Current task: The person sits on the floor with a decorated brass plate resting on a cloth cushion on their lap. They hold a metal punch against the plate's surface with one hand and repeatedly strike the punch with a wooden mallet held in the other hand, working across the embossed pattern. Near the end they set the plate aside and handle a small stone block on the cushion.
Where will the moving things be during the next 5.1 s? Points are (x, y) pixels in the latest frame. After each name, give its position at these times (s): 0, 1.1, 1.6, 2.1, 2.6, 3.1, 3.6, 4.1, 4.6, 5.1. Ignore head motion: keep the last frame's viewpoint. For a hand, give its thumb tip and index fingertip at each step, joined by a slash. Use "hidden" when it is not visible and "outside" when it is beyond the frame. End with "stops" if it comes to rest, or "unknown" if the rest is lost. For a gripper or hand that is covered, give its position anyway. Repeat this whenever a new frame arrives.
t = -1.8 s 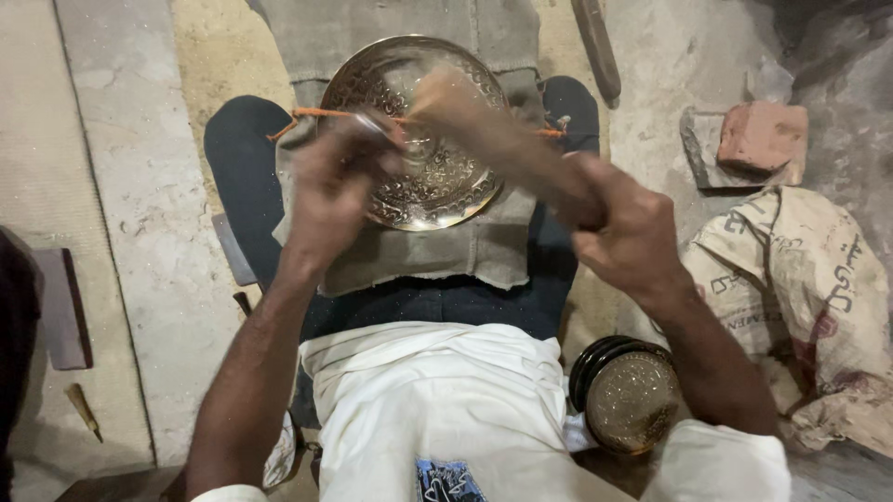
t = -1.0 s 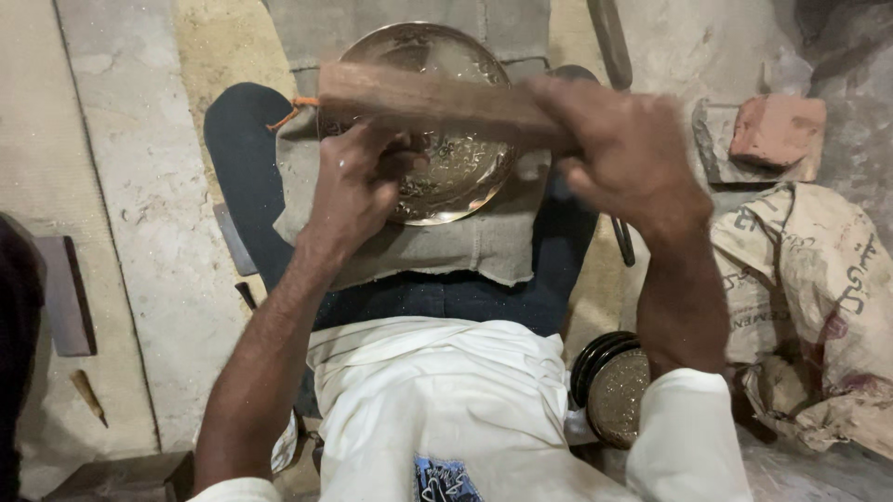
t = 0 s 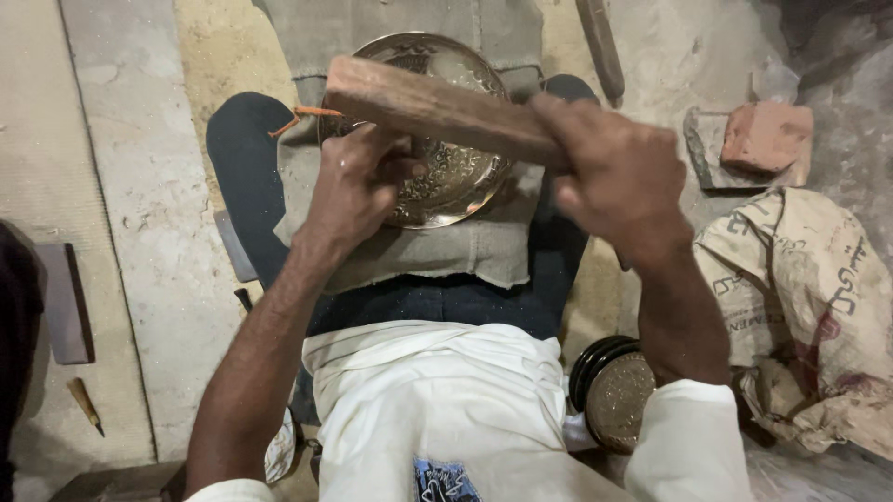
engraved brass plate: (417, 130) (417, 130) (417, 130) (417, 130) (417, 130) (417, 130) (417, 130) (417, 130) (422, 143) (359, 162)
wooden mallet: (453, 114) (603, 237) hidden hidden hidden hidden hidden hidden hidden hidden
dark metal punch: hidden (130, 244) (212, 230) (211, 223) (87, 131) hidden hidden hidden hidden (241, 76)
small grey stone block: (234, 247) (234, 247) (234, 247) (227, 229) (147, 151) (500, 251) (460, 220) (480, 193) (510, 153) (683, 71)
orange cord: (318, 112) (318, 112) (318, 112) (318, 112) (318, 112) (318, 112) (318, 112) (318, 112) (409, 99) (493, 87)
left hand: (406, 147)/(422, 132) (167, 240)/(128, 211) (254, 226)/(209, 226) (262, 218)/(205, 226) (192, 155)/(110, 139) (440, 237)/(469, 203) (391, 207)/(398, 170) (396, 126)/(403, 115) (357, 160)/(320, 110) (271, 106)/(258, 71)
right hand: (570, 145)/(543, 96) (579, 262)/(595, 246) (595, 210)/(625, 180) (585, 261)/(601, 264) (549, 272)/(549, 256) (502, 265)/(525, 189) (464, 250)/(480, 197) (473, 177)/(494, 123) (473, 145)/(536, 106) (622, 17)/outside

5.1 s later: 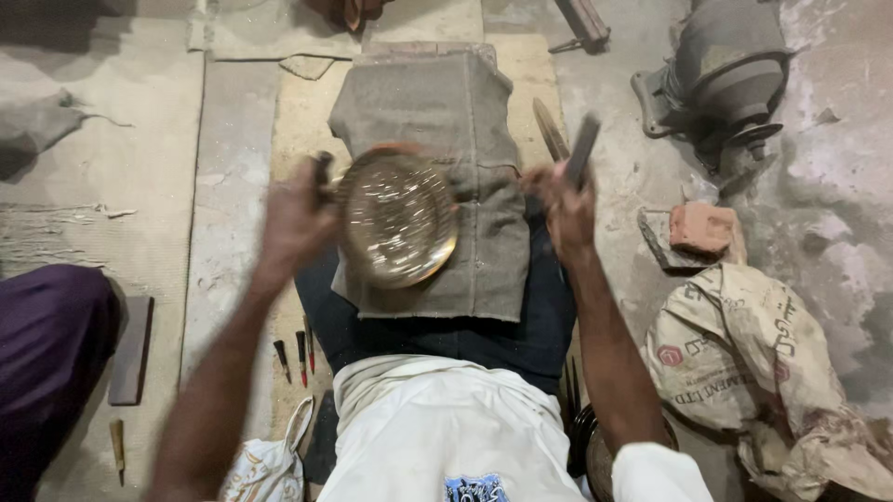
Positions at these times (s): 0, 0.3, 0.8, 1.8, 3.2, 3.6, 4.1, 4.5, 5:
engraved brass plate: (396, 216) (329, 211) (423, 86) stops
dark metal punch: (322, 170) (213, 140) (336, 96) (398, 240) (485, 278) (480, 281) hidden hidden hidden
small grey stone block: (582, 151) (599, 107) (511, 218) (445, 215) (421, 179) (421, 179) (421, 179) (424, 190) (424, 192)
orange cord: (481, 165) (452, 161) (442, 190) stops
left hand: (338, 188)/(333, 168) (261, 176)/(238, 142) (385, 90)/(352, 73) (399, 264)/(395, 236) (477, 257)/(484, 245) (473, 255)/(481, 245) (441, 262)/(420, 216) (461, 264)/(439, 208) (459, 255)/(436, 210)
right hand: (552, 131)/(548, 123) (565, 78)/(571, 87) (488, 248)/(526, 220) (443, 261)/(474, 246) (509, 273)/(500, 262) (505, 273)/(493, 262) (493, 269)/(491, 252) (485, 273)/(484, 261) (483, 267)/(481, 257)

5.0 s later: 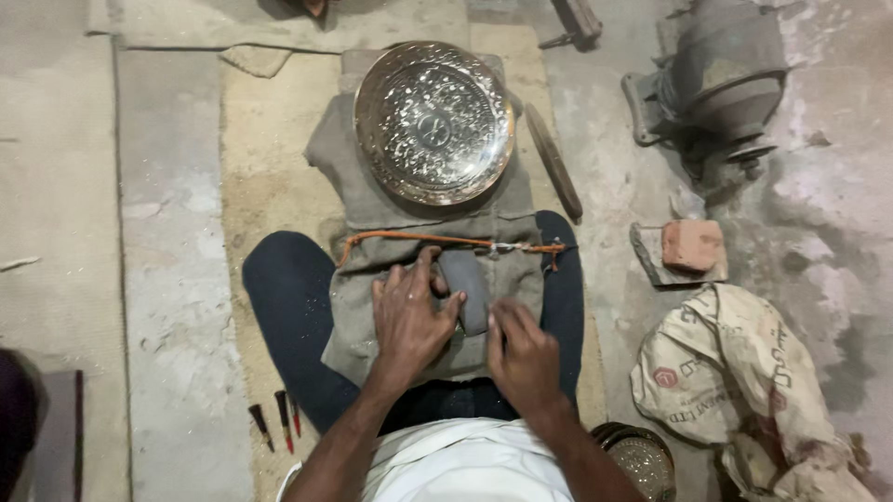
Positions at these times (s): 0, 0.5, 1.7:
left hand: (462, 297)/(435, 248) (461, 288)/(429, 247) (460, 280)/(438, 253)
right hand: (493, 315)/(489, 303) (486, 298)/(483, 286) (492, 301)/(489, 289)

